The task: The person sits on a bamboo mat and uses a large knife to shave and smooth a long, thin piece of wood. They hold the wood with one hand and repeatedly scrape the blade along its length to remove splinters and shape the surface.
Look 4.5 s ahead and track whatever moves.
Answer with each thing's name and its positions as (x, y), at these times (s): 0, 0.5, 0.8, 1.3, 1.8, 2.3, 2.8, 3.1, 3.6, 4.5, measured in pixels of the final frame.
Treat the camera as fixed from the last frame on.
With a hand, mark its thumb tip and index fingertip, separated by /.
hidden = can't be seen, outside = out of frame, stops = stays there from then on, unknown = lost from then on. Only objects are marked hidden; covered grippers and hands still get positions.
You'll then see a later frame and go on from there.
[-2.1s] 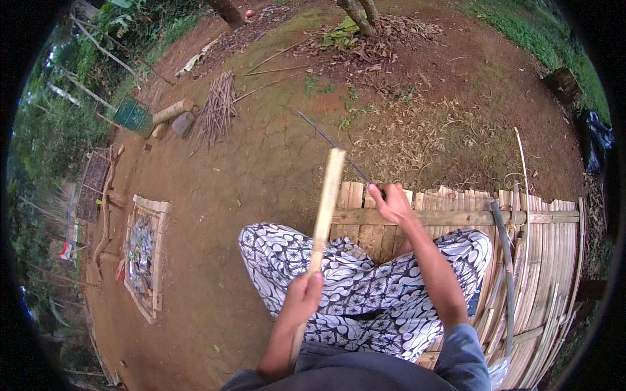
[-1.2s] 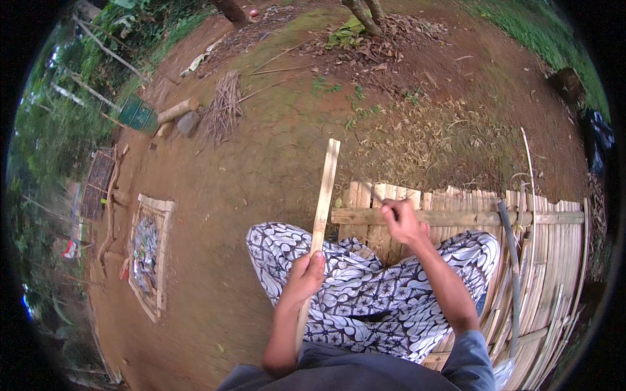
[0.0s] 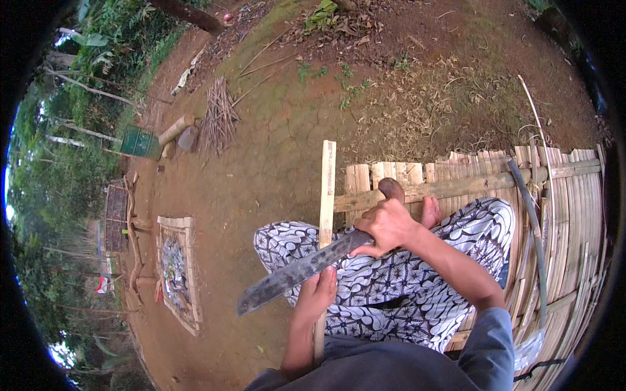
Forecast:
long pale bamboo strip: (325, 241) (316, 236) (326, 241) (328, 241) (340, 250) (312, 244) (330, 239) (338, 243) (331, 248) (322, 246)
machete with wooden handle: (319, 260) (359, 121) (332, 172) (312, 200) (369, 151) (359, 120) (321, 212) (320, 242) (315, 241) (318, 250)
left hand: (329, 266)/(332, 283) (321, 253)/(324, 272) (331, 255)/(334, 273) (334, 266)/(336, 281) (344, 282)/(347, 293) (308, 258)/(323, 273) (326, 250)/(343, 256) (329, 256)/(348, 265) (325, 254)/(333, 277) (317, 259)/(323, 278)
right hand: (357, 247)/(374, 224) (391, 161)/(400, 173) (365, 205)/(374, 206) (358, 214)/(374, 201) (378, 161)/(390, 173) (389, 164)/(398, 174) (363, 220)/(379, 205) (362, 233)/(380, 212) (356, 236)/(367, 216) (356, 227)/(370, 207)

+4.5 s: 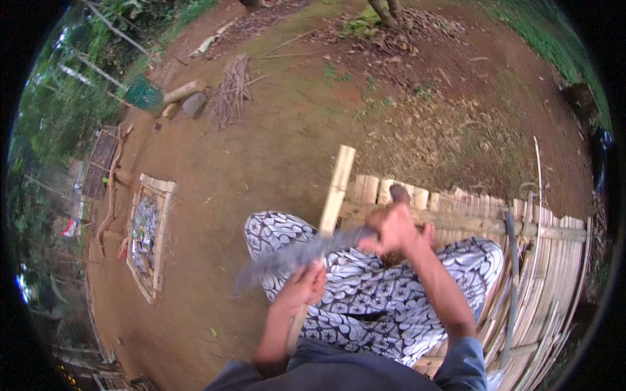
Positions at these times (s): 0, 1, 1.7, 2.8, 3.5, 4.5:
long pale bamboo strip: (322, 246) (327, 258) (333, 252) (327, 250) (326, 254) (330, 257)
machete with wooden handle: (315, 249) (389, 155) (322, 239) (337, 193) (342, 190) (317, 231)
left hand: (315, 258)/(316, 278) (325, 268)/(323, 285) (324, 252)/(330, 274) (321, 257)/(327, 277) (324, 264)/(329, 283) (325, 268)/(328, 285)
right hand: (359, 235)/(374, 220) (395, 175)/(407, 189) (361, 246)/(377, 227) (367, 221)/(380, 220) (372, 222)/(384, 218) (359, 237)/(369, 225)

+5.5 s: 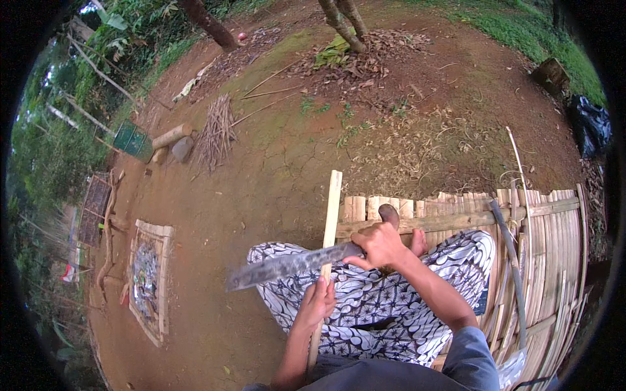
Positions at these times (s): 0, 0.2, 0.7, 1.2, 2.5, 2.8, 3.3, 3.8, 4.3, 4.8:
long pale bamboo strip: (326, 270) (326, 277) (353, 258) (321, 265) (332, 266) (330, 267) (326, 267) (321, 266) (375, 272) (317, 268)
machete with wooden handle: (311, 260) (313, 274) (315, 227) (380, 139) (320, 252) (320, 252) (316, 251) (315, 258) (319, 217) (361, 151)
left hand: (323, 278)/(332, 296) (320, 290)/(330, 307) (344, 288)/(349, 303) (313, 278)/(326, 297) (326, 276)/(336, 293) (317, 275)/(333, 292) (315, 276)/(328, 293) (311, 276)/(323, 294) (356, 293)/(365, 313) (306, 278)/(323, 296)
right hand: (349, 259)/(363, 241) (351, 260)/(364, 243) (350, 239)/(365, 232) (392, 193)/(393, 208) (356, 253)/(373, 235) (356, 252)/(373, 235) (356, 251)/(368, 234) (355, 257)/(367, 239) (362, 227)/(374, 222) (387, 194)/(389, 206)

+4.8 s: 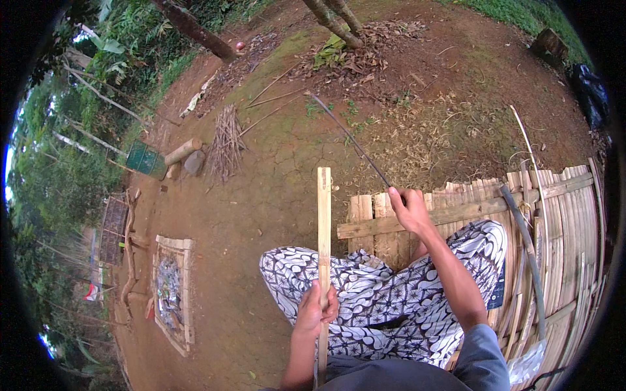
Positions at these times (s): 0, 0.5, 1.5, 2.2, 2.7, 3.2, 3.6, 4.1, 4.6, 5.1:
machete with wooden handle: (360, 150) (311, 242) (325, 230) (355, 176) (317, 219) (357, 175) (364, 200) (320, 213) (339, 194) (355, 163)
left hand: (313, 280)/(331, 298) (321, 274)/(342, 287) (326, 267)/(342, 272) (319, 263)/(332, 269) (317, 270)/(329, 268) (313, 286)/(329, 285) (309, 268)/(325, 268) (313, 270)/(330, 270) (313, 280)/(329, 280) (308, 275)/(326, 276)
right hand: (389, 191)/(394, 202) (360, 247)/(373, 236) (363, 234)/(378, 228) (380, 210)/(388, 218) (357, 236)/(373, 228) (369, 202)/(382, 214) (375, 215)/(379, 220) (354, 234)/(370, 232) (364, 218)/(377, 220) (379, 201)/(387, 214)

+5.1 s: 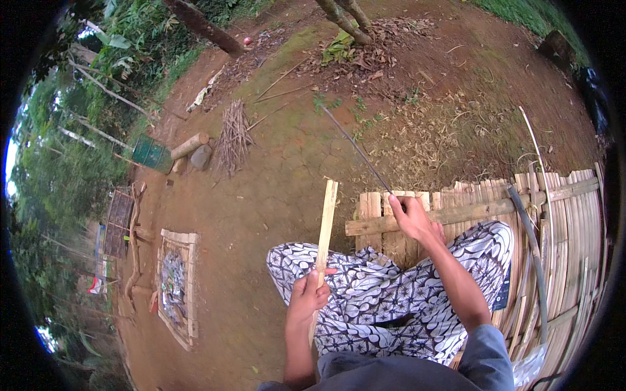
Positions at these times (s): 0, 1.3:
machete with wooden handle: (365, 159) (321, 242)
right hand: (389, 198)/(396, 212) (360, 250)/(377, 240)

